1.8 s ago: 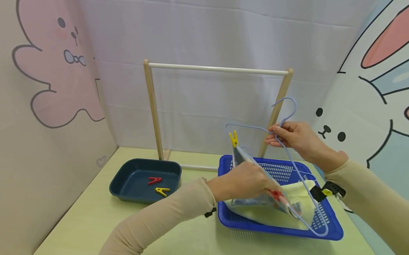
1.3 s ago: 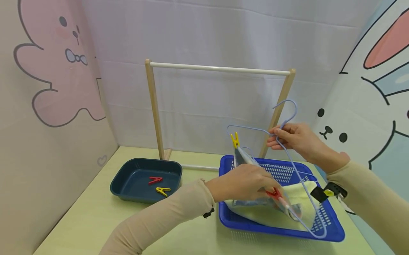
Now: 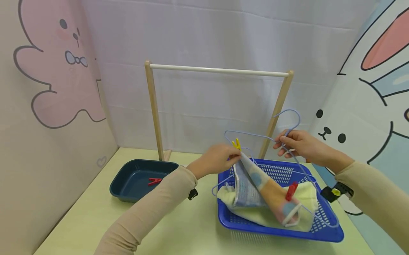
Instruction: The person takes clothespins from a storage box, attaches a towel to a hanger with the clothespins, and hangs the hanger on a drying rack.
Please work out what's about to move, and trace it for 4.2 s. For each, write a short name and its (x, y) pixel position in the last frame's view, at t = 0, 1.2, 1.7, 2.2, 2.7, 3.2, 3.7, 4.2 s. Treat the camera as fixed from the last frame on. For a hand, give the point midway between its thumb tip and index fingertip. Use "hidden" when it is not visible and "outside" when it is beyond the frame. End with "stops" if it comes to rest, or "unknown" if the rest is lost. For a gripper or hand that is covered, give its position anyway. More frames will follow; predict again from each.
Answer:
light blue wire hanger: (281, 144) (278, 143) (274, 142) (281, 135) (284, 125) (287, 116) (284, 109) (274, 99)
polka-dot striped towel: (263, 190) (272, 191) (274, 190) (275, 187) (274, 184) (272, 180) (266, 176) (254, 169)
yellow clothespin: (237, 145) (232, 155) (231, 159) (234, 154) (234, 148) (232, 141) (228, 134) (217, 126)
red clothespin: (291, 191) (303, 184) (303, 178) (309, 170) (312, 164) (311, 157) (308, 149) (296, 140)
left hand: (240, 160) (232, 142) (237, 145) (239, 140) (239, 132) (237, 125) (234, 115) (224, 107)
right hand: (277, 141) (279, 142) (276, 140) (280, 135) (290, 130) (300, 127) (307, 125) (308, 125)

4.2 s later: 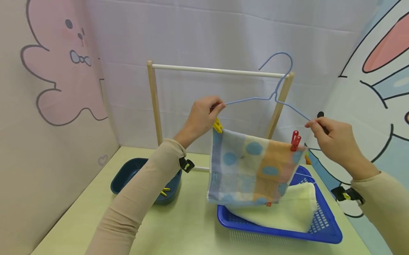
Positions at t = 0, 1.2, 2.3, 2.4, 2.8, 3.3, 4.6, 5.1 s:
light blue wire hanger: (273, 100) (248, 91) (230, 93) (230, 92) (226, 92) (223, 93) (205, 100) (200, 100)
polka-dot striped towel: (252, 169) (231, 161) (219, 158) (219, 157) (216, 156) (214, 156) (206, 158) (203, 157)
yellow clothespin: (217, 126) (200, 116) (189, 120) (188, 119) (187, 119) (184, 118) (179, 126) hidden
red clothespin: (295, 140) (270, 133) (251, 132) (251, 131) (246, 131) (243, 131) (225, 135) (219, 136)
dark teal storage box: (134, 174) (134, 174) (134, 174) (134, 174) (134, 174) (134, 174) (134, 174) (157, 181)
left hand: (224, 107) (206, 98) (194, 98) (193, 97) (191, 98) (189, 99) (183, 104) (189, 101)
right hand: (308, 126) (291, 125) (271, 122) (270, 122) (267, 121) (263, 122) (242, 127) (235, 128)

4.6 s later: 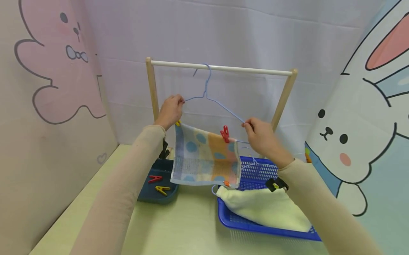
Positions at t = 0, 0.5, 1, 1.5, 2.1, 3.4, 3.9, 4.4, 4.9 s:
light blue wire hanger: (205, 98) (200, 98) (194, 97) (192, 97) (187, 96) stops
polka-dot striped towel: (206, 157) (203, 155) (197, 152) (193, 150) (190, 149) stops
yellow clothespin: (178, 124) hidden hidden hidden hidden hidden (164, 109) stops
red clothespin: (225, 134) (219, 134) (213, 134) (208, 134) (201, 134) (204, 130) stops
left hand: (183, 102) (189, 99) (186, 97) (186, 95) (182, 95) (173, 108) (164, 131) (156, 162) (154, 176)
right hand: (243, 126) (236, 127) (227, 128) (221, 129) (214, 130) (227, 138) (249, 145) (262, 157) (264, 166)

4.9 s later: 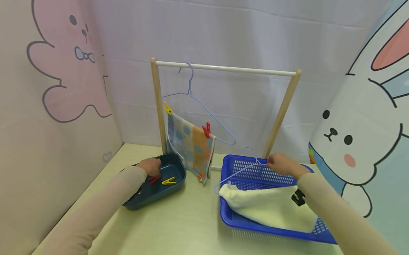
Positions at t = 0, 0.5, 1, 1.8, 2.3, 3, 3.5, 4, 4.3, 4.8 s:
red clothespin: (155, 179) (159, 176) (160, 177) (163, 178) (165, 175) (166, 170) (164, 166) stops
light blue wire hanger: (259, 164) (259, 163) (258, 163) (259, 164) (262, 162) (266, 160) (269, 158) (274, 160) (277, 160) (281, 159)
left hand: (158, 174) (155, 179) (153, 180) (158, 180) (159, 178) (162, 170) (160, 165) stops
right hand: (266, 166) (266, 164) (262, 165) (263, 167) (264, 165) (263, 163) (266, 161) (272, 159) (275, 160) (280, 160)

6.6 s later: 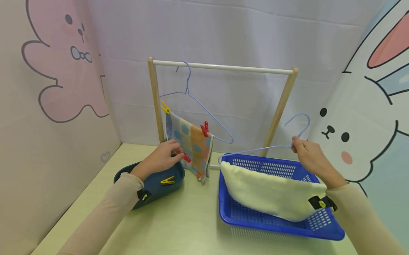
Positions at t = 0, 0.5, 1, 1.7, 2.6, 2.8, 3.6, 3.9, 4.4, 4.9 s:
red clothespin: (186, 158) (197, 153) (209, 150) (220, 153) (226, 159) (226, 160) (228, 163) (226, 164) stops
left hand: (182, 157) (194, 153) (203, 148) (216, 152) (224, 157) (224, 157) (225, 159) (225, 160) (225, 163) (227, 164)
right hand: (295, 145) (296, 140) (298, 138) (295, 137) stops

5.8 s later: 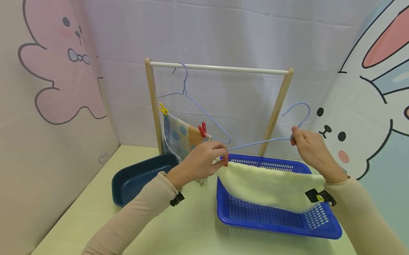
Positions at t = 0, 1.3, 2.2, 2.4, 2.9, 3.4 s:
red clothespin: (226, 161) (238, 155) (236, 152) stops
light blue wire hanger: (294, 139) (306, 139) (296, 143) stops
pale yellow towel: (272, 188) (281, 187) (281, 189) stops
left hand: (224, 163) (179, 160) (173, 171) (172, 173) (169, 179) (167, 182)
right hand: (293, 136) (304, 138) (293, 139) stops

